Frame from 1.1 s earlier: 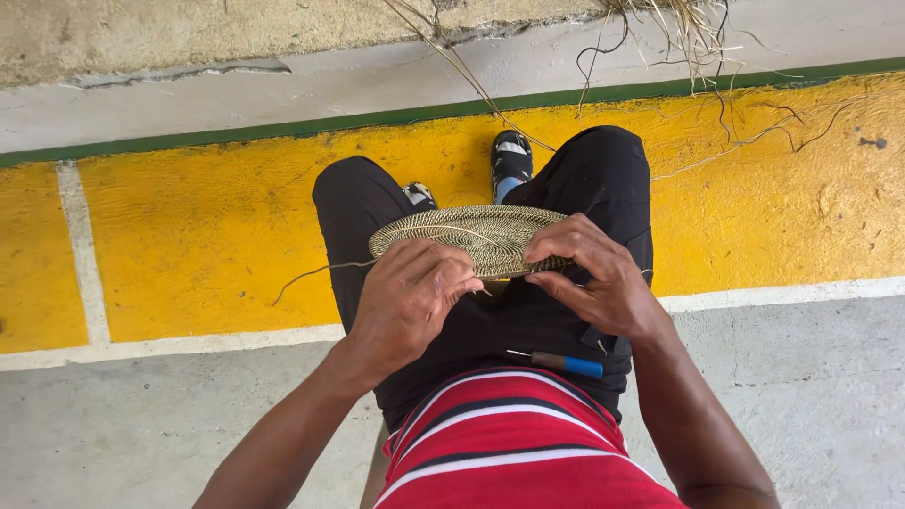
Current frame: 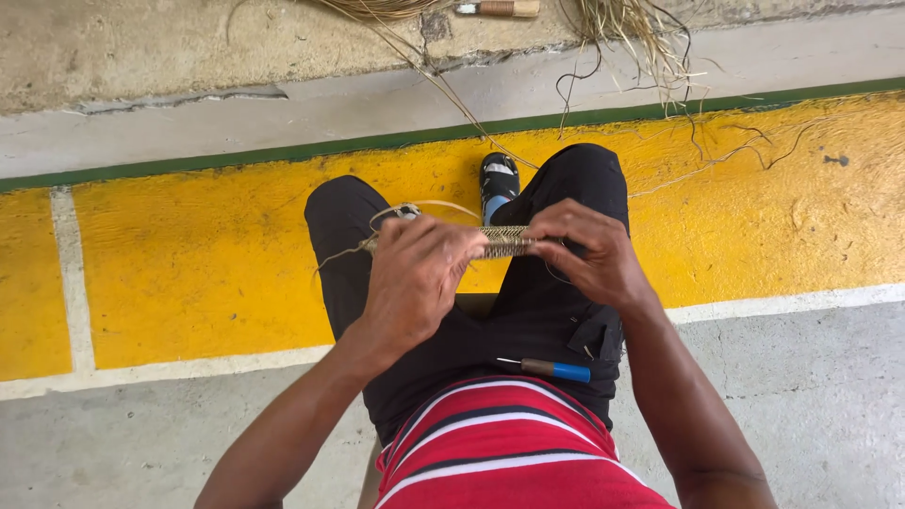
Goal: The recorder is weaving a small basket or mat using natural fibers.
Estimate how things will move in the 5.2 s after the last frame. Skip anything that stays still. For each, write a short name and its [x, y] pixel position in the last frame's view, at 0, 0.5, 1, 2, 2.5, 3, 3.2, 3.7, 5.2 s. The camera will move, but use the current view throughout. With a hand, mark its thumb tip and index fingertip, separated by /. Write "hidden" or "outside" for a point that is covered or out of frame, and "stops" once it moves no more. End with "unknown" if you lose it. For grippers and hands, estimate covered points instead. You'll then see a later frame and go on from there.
oval woven fiber basket: [478, 240] [468, 230] [464, 221] [479, 190] [476, 201] [481, 202] [482, 205] [486, 225] [494, 219]
blue-handled awl: [549, 368] [549, 368] [549, 368] [509, 219] [521, 240] [521, 239] [526, 245] [536, 251] [526, 264]
left hand: [475, 253]/[481, 235] [493, 172]/[490, 170] [498, 194]/[492, 172] [481, 190]/[475, 176] [492, 215]/[489, 199] [488, 209]/[473, 194] [487, 216]/[475, 201] [502, 220]/[491, 199] [490, 245]/[492, 216]
right hand: [532, 249]/[532, 232] [538, 155]/[525, 165] [539, 353]/[537, 339] [499, 236]/[501, 195] [510, 254]/[510, 214] [508, 256]/[504, 204] [507, 259]/[504, 208] [531, 257]/[525, 214] [518, 277]/[504, 239]

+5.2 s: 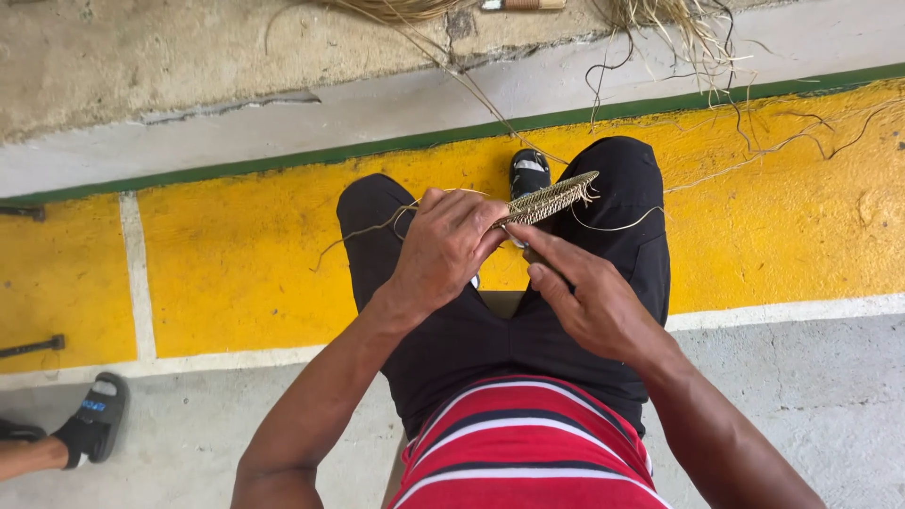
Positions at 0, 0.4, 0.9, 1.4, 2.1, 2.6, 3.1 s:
oval woven fiber basket: [506, 213] [503, 212] [503, 216] [502, 207] [486, 242] [468, 247] [469, 262]
blue-handled awl: [536, 259] [531, 257] [539, 269] [526, 248] [565, 373] stops
left hand: [505, 240]/[504, 210] [503, 242]/[504, 214] [504, 243]/[485, 223] [504, 242]/[487, 217] [503, 265]/[477, 231] [496, 299]/[472, 283] [508, 298]/[488, 281]
right hand: [531, 273]/[517, 233] [524, 272]/[514, 227] [531, 280]/[517, 236] [532, 269]/[518, 238] [572, 300]/[572, 282] [528, 299]/[528, 281] [526, 299]/[528, 282]

